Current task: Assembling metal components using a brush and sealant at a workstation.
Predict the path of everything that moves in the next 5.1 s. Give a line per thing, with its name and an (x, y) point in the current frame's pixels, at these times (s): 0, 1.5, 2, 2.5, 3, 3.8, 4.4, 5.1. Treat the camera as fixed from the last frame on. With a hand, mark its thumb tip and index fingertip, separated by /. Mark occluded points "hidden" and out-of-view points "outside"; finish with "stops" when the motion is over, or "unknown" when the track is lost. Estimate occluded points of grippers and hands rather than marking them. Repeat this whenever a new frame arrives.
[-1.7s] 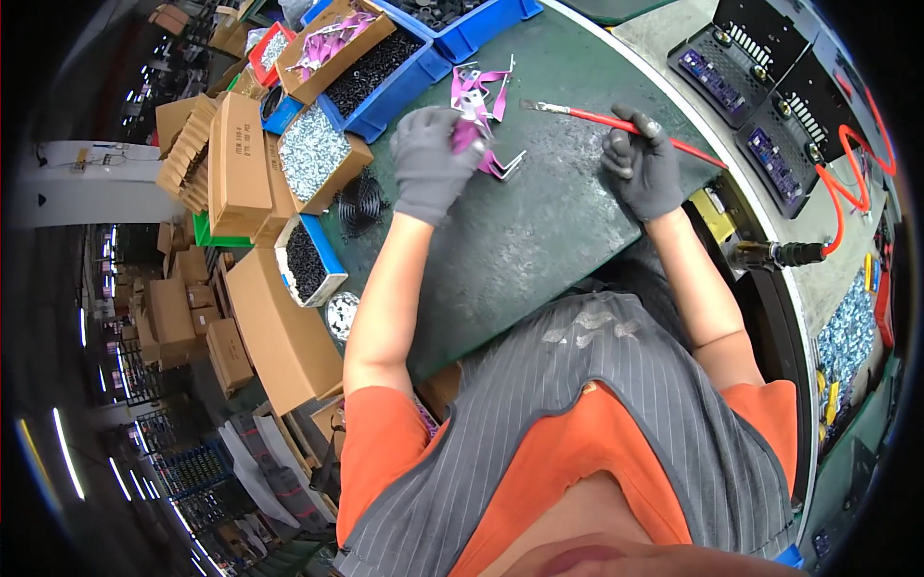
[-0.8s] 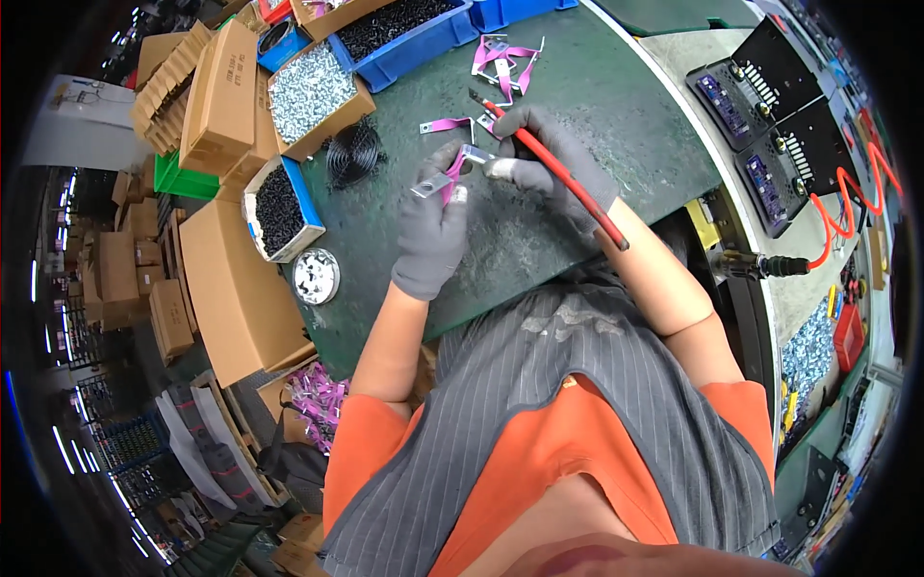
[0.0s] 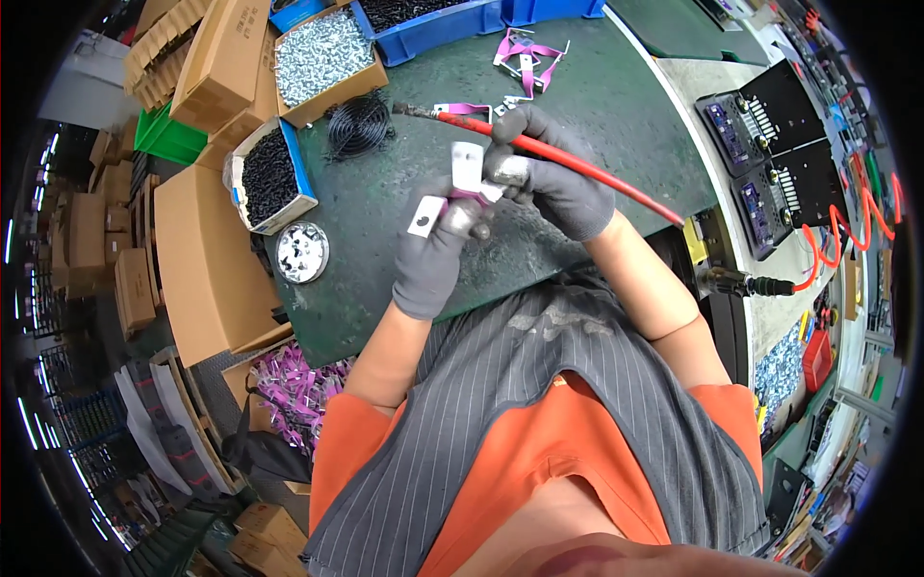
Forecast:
red-handled brush: (541, 149) outside outside (524, 114) (581, 185) (627, 215) (657, 244) (659, 184)
bunch of pink and silver metal brackets: (462, 190) (358, 209) (346, 201) (367, 199) (394, 218) (410, 201) (435, 168) (459, 117)
left hand: (469, 199)/(472, 189) (361, 214)/(374, 203) (350, 201)/(364, 195) (384, 207)/(353, 192) (413, 222)/(389, 206) (423, 215)/(402, 188) (451, 191)/(436, 158) (459, 126)/(454, 106)
right hand: (508, 168)/(507, 145) outside outside (616, 68)/(564, 108) (674, 194)/(614, 196) (744, 213)/(675, 237) (741, 246)/(687, 260) (699, 168)/(672, 179)

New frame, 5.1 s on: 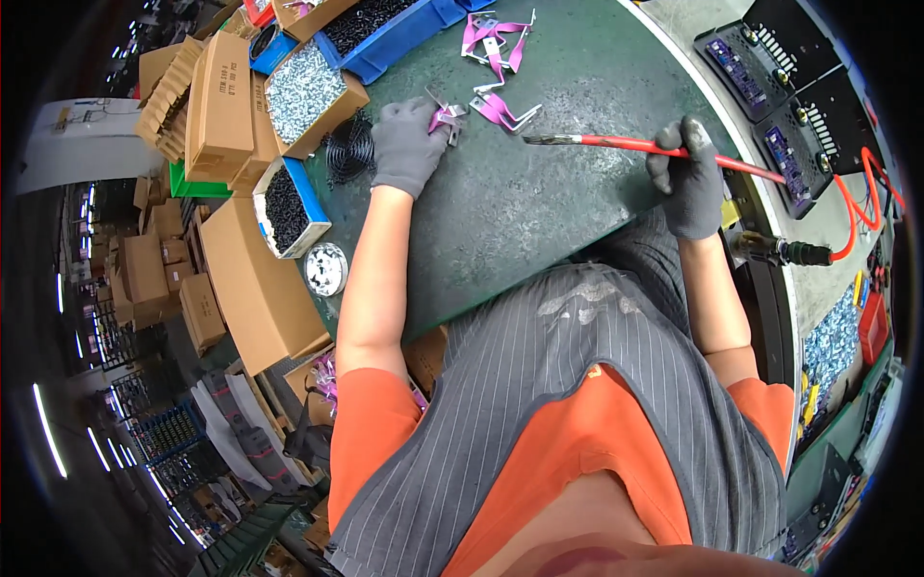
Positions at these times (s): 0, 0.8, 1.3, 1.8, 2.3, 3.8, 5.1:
red-handled brush: (653, 147) (648, 217) (674, 186) (663, 150) (665, 149) (662, 129) (668, 125)
bunch of pink and silver metal brackets: (445, 117) (418, 170) (432, 120) (479, 54) (489, 30) (455, 145) outside
left hand: (445, 126)/(437, 107) (455, 162)/(433, 151) (479, 135)/(454, 108) (481, 70)/(490, 54) (498, 29)/(500, 18) (493, 160)/(491, 139) outside
right hand: (695, 121)/(668, 139) (699, 227)/(667, 233) (715, 168)/(686, 189) (699, 129)/(676, 143) (703, 130)/(683, 146) (734, 110)/(690, 132) (698, 108)/(679, 118)

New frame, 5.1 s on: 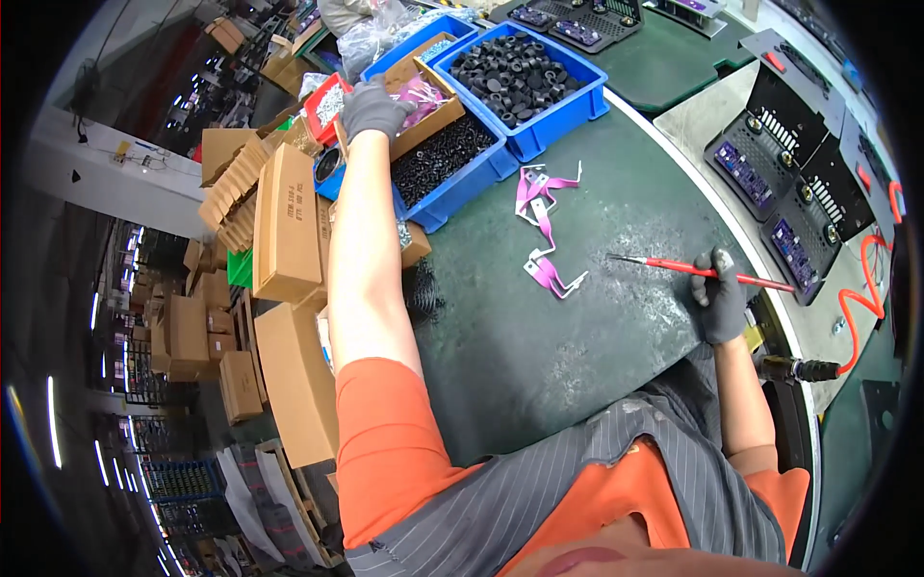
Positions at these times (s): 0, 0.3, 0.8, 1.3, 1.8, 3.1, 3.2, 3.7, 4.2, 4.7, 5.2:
red-handled brush: (699, 271) (703, 272) (707, 264) (709, 260) (703, 263) (698, 352) (695, 362) (698, 366) (681, 324) (661, 372) (669, 384)
bunch of pink and silver metal brackets: (404, 98) (423, 100) hidden hidden hidden hidden hidden hidden hidden hidden hidden
bunch of pink and silver metal brackets: (549, 274) (549, 274) (561, 282) (558, 269) (557, 282) (542, 340) (537, 340) (538, 350) (524, 328) (522, 361) (526, 356)
left hand: (411, 95)/(387, 79) (420, 108)/(419, 90) (555, 291)/(568, 263) (553, 288)/(565, 266) (548, 295)/(553, 286) (548, 357)/(546, 335) (544, 361)/(538, 334) (536, 365)/(534, 344) (524, 328)/(512, 309) (520, 379)/(526, 367) (525, 382)/(526, 369)
right hand: (726, 251)/(709, 263) (731, 250)/(711, 262) (732, 242)/(710, 251) (733, 238)/(710, 246) (710, 244)/(687, 252) (721, 365)/(698, 353) (724, 373)/(701, 360) (727, 374)/(705, 362) (690, 320)/(672, 312) (674, 396)/(657, 387) (686, 419)/(671, 398)

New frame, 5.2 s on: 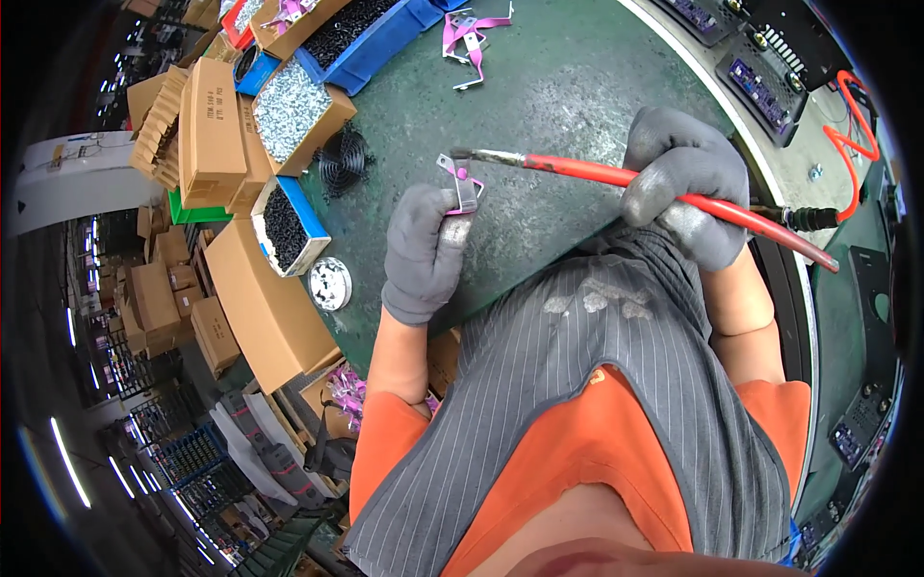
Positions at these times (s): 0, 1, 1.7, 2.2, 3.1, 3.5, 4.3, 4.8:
red-handled brush: (644, 183) (640, 109) (644, 142) (663, 137) (648, 104) (659, 88) (668, 116) (655, 112)
bunch of pink and silver metal brackets: (461, 186) (474, 67) (436, 153) (439, 149) (458, 49) (497, 99) (439, 202) (436, 212)
left hand: (467, 221)/(465, 206) (467, 70)/(481, 63) (465, 167)/(451, 125) (446, 161)/(445, 125) (472, 68)/(471, 77) (490, 100)/(508, 79) (476, 183)/(474, 175) (474, 199)/(472, 186)
right hand: (676, 229)/(650, 205) (675, 112)/(652, 105) (677, 142)/(665, 138) (693, 144)/(677, 133) (663, 98)/(650, 92) (689, 85)/(654, 74) (663, 117)/(639, 112) (693, 117)/(661, 107)

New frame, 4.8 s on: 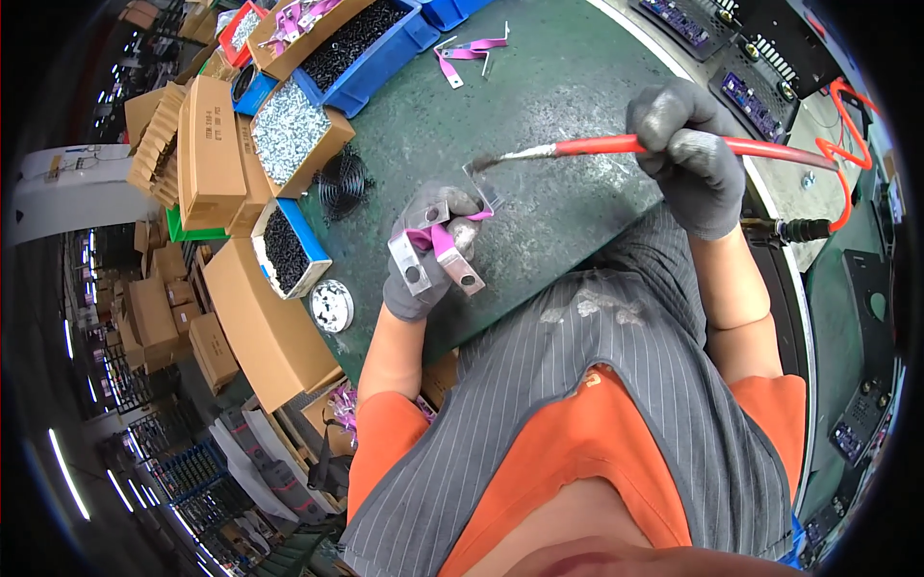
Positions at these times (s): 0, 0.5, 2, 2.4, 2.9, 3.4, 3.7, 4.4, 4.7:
red-handled brush: (653, 143) (642, 137) (660, 144) (660, 119) (653, 124) (645, 181) (642, 208) (659, 238) (630, 214)
bunch of pink and silver metal brackets: (439, 239) (421, 78) (434, 174) (447, 86) (461, 108) (432, 205) (437, 219) (435, 237) (430, 250)
left hand: (475, 226)/(473, 214) (438, 88)/(428, 87) (435, 173)/(435, 142) (462, 95)/(457, 88) (479, 108)/(471, 96) (455, 207)/(463, 176) (470, 227)/(478, 204) (474, 249)/(472, 222) (475, 253)/(459, 229)
right hand: (689, 146)/(658, 138) (635, 128)/(621, 128) (681, 140)/(654, 137) (657, 109)/(637, 105) (667, 122)/(649, 108) (689, 187)/(685, 182) (693, 227)/(692, 218) (714, 267)/(716, 255) (685, 194)/(656, 187)

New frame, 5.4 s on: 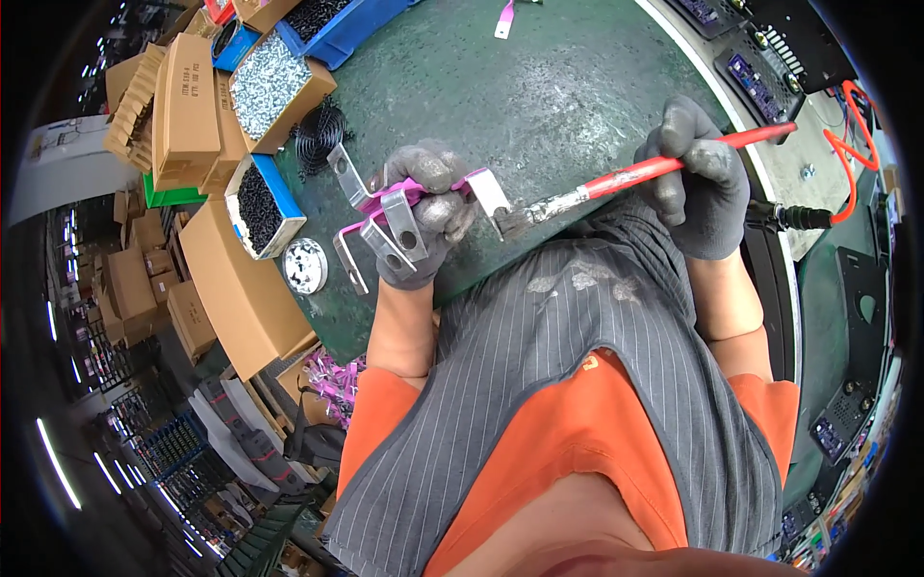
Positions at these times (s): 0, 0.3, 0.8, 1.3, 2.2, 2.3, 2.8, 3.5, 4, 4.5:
red-handled brush: (650, 169) (664, 141) (661, 98) (670, 94) (716, 137) (706, 148) (718, 134) (647, 74) (652, 80) (652, 66)
bunch of pink and silver metal brackets: (404, 208) (408, 184) (456, 7) (483, 49) (415, 184) (414, 184) (411, 184) (377, 66) outside hidden
left hand: (457, 208)/(444, 178) (441, 184)/(453, 146) (487, 24)/(471, 23) (482, 48)/(489, 40) (396, 163)/(437, 137) (422, 165)/(429, 136) (403, 168)/(423, 135) (405, 72)/(405, 60) outside (240, 35)/(223, 29)
right hand: (709, 150)/(685, 146) (711, 127)/(684, 123) (677, 97)/(658, 86) (689, 93)/(671, 84) (744, 134)/(720, 126) (762, 153)/(729, 139) (733, 135)/(713, 122) (663, 70)/(649, 62) (667, 78)/(654, 71) (674, 60)/(655, 52)

